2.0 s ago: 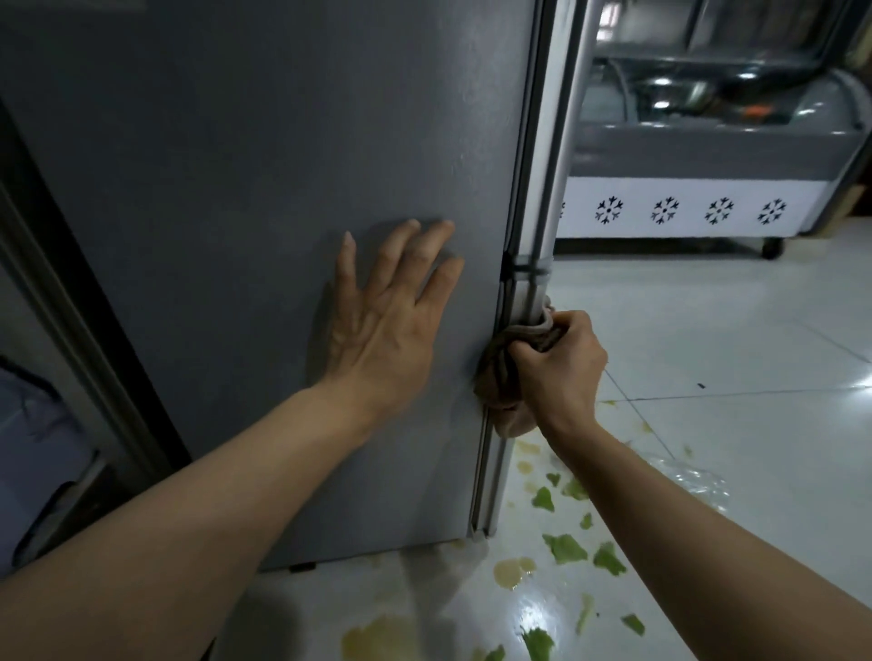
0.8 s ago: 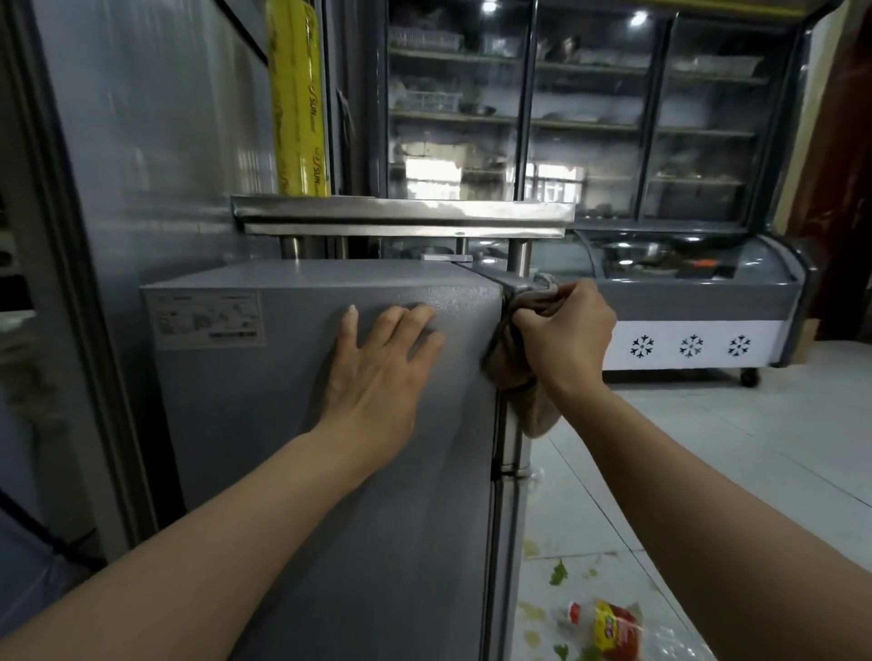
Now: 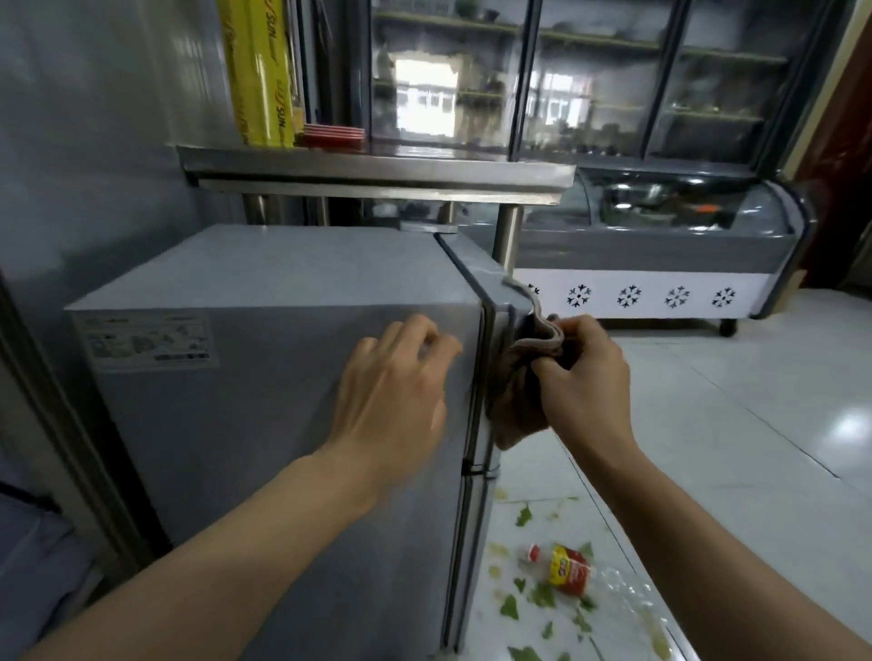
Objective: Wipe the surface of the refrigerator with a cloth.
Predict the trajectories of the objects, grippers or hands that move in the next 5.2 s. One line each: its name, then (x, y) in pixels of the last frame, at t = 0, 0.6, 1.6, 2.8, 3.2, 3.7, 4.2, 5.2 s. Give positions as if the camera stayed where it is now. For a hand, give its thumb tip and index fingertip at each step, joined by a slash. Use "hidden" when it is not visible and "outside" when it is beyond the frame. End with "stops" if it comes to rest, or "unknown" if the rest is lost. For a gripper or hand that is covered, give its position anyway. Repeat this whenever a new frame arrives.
brown cloth: (520, 382) (632, 211) outside (480, 290) (472, 308) (499, 378) (766, 278) (865, 64)
left hand: (423, 401)/(444, 360) (520, 282)/(517, 243) (764, 82)/(825, 23) (377, 354)/(412, 302) (377, 361)/(411, 300) (395, 357)/(416, 286) (682, 366)/(672, 323) (733, 98)/(736, 104)
right hand: (544, 355)/(539, 332) (655, 243)/(644, 218) outside/(805, 96) (484, 333)/(495, 315) (479, 334)/(501, 341) (497, 409)/(502, 397) (766, 312)/(729, 321) outside/(825, 128)

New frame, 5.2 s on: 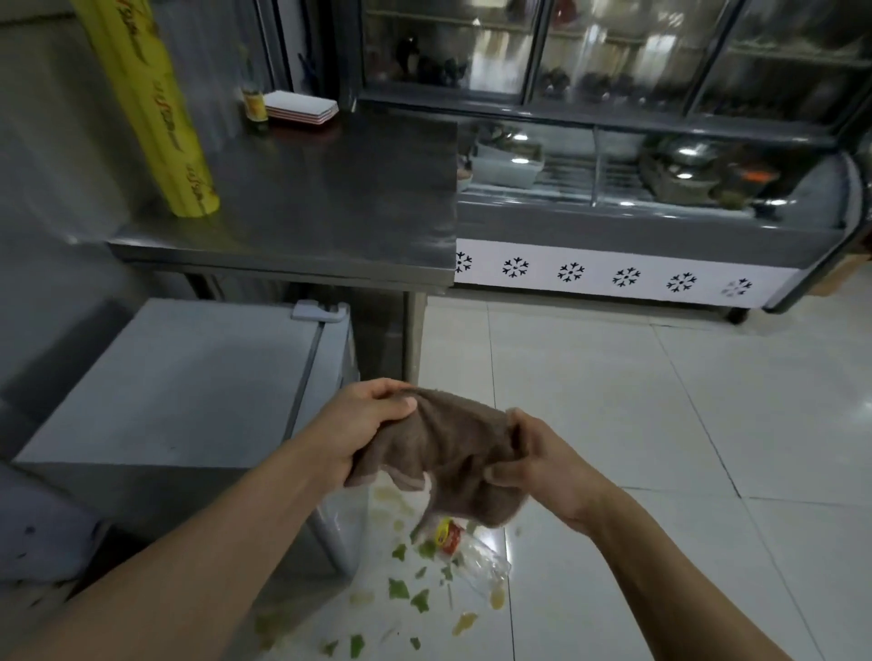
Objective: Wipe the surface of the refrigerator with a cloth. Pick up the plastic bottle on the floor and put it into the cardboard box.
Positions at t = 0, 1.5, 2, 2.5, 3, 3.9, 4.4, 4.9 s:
brown cloth: (443, 454) (417, 209) (409, 226) (408, 236) hidden hidden hidden hidden
left hand: (413, 404)/(426, 398) (375, 196)/(377, 188) (374, 291)/(366, 270) (375, 403)/(365, 375) (315, 654)/(303, 621) outside outside outside
right hand: (475, 476)/(475, 438) (453, 198)/(445, 187) (423, 265)/(419, 248) (406, 402)/(396, 366) (398, 592)/(386, 545) outside outside outside

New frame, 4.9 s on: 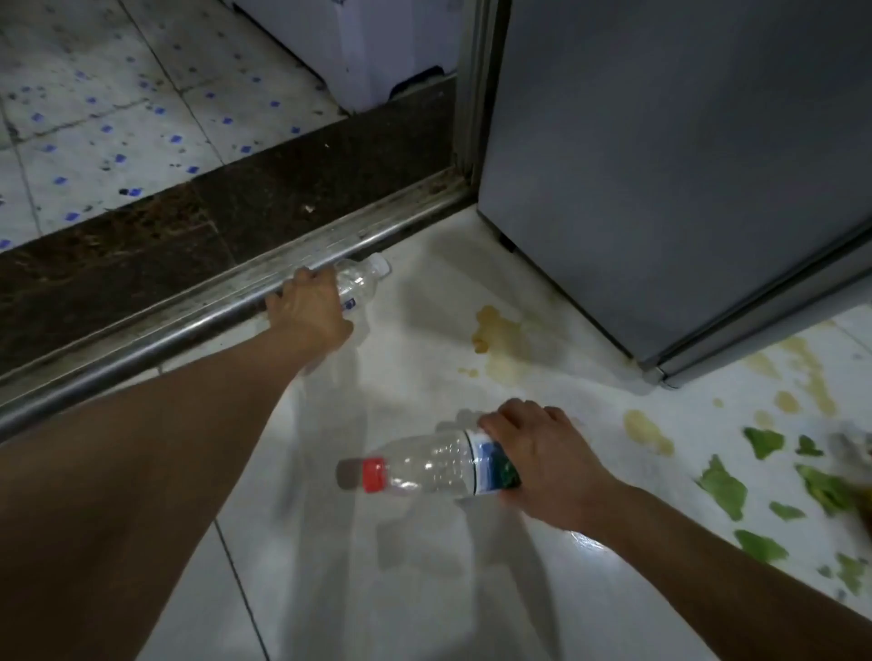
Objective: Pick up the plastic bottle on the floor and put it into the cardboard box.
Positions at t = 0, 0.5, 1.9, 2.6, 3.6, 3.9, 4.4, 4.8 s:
red-capped water bottle: (450, 463) (600, 436) outside outside outside stops
small white-capped clear bottle: (341, 289) (411, 326) outside outside outside stops
left hand: (350, 326)/(331, 271) (418, 354)/(387, 305) outside outside outside outside outside outside
right hand: (493, 480)/(476, 419) (616, 499)/(637, 428) outside outside outside outside outside outside

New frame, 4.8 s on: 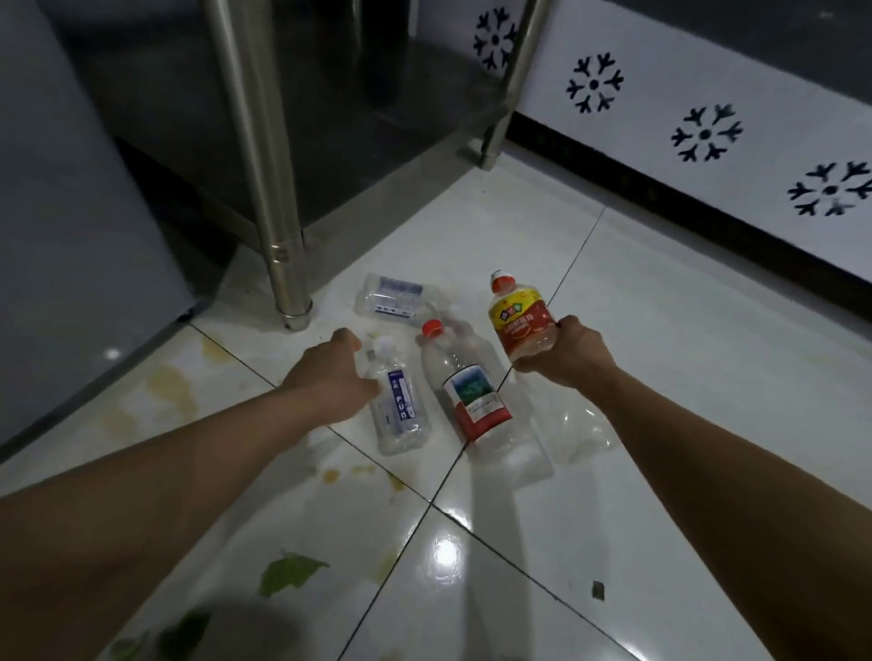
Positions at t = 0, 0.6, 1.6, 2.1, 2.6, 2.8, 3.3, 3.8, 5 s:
small white-capped clear bottle: (395, 398) (396, 395) (398, 391) (451, 273) outside hidden hidden hidden hidden
large bottle with yellow and red label: (541, 361) (511, 366) (521, 374) (666, 233) hidden hidden hidden hidden hidden
left hand: (386, 379)/(356, 342) (421, 383)/(369, 356) (427, 383)/(369, 372) (503, 260)/(430, 259) unknown
right hand: (510, 362)/(551, 334) (490, 372)/(523, 349) (503, 393)/(535, 370) (651, 293)/(678, 247) unknown

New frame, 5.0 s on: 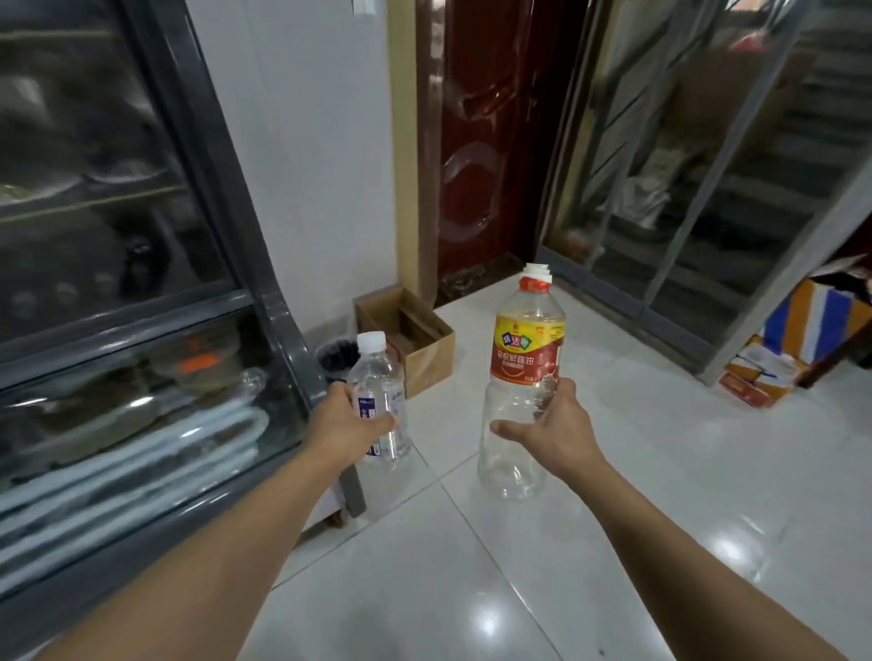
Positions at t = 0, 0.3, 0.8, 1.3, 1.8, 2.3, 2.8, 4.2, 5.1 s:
small white-capped clear bottle: (377, 401) (391, 314) (395, 248) (401, 247) (401, 300) (402, 344) (405, 361) (404, 256) hidden
large bottle with yellow and red label: (523, 382) (504, 290) (461, 223) (439, 217) (422, 278) (416, 328) (418, 349) (406, 249) hidden
left hand: (396, 414)/(366, 395) (406, 325)/(381, 313) (406, 251)/(389, 250) (410, 243)/(396, 247) (409, 290)/(398, 295) (408, 334)/(396, 339) (411, 354)/(398, 358) (374, 235)/(365, 235) (391, 298)/(373, 312)
right hand: (490, 421)/(538, 379) (482, 317)/(514, 289) (449, 240)/(470, 223) (435, 229)/(445, 218) (420, 284)/(425, 278) (414, 333)/(420, 325) (417, 354)/(424, 346) (404, 245)/(398, 241) (414, 287)/(391, 289)

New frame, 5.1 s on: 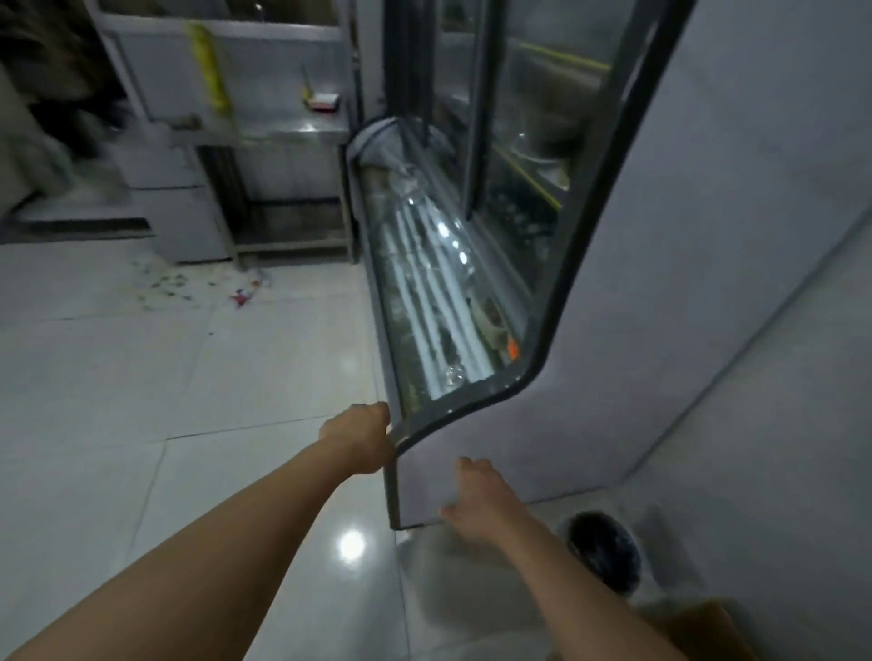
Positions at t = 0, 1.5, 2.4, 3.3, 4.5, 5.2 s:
red-capped water bottle: (243, 296) (243, 296) (243, 296) (243, 296) (235, 293) (200, 242)
small white-capped clear bottle: (259, 279) (259, 279) (259, 279) (259, 279) (258, 277) (230, 232)
left hand: (394, 440)/(385, 417) (76, 205)/(69, 204) (151, 174)/(147, 177) (190, 227)/(185, 229) (237, 292)/(228, 291) (204, 240)/(194, 240)
right hand: (441, 504)/(456, 473) (138, 201)/(159, 190) (189, 174)/(204, 172) (220, 224)/(231, 222) (254, 280)/(265, 277) (226, 234)/(236, 232)

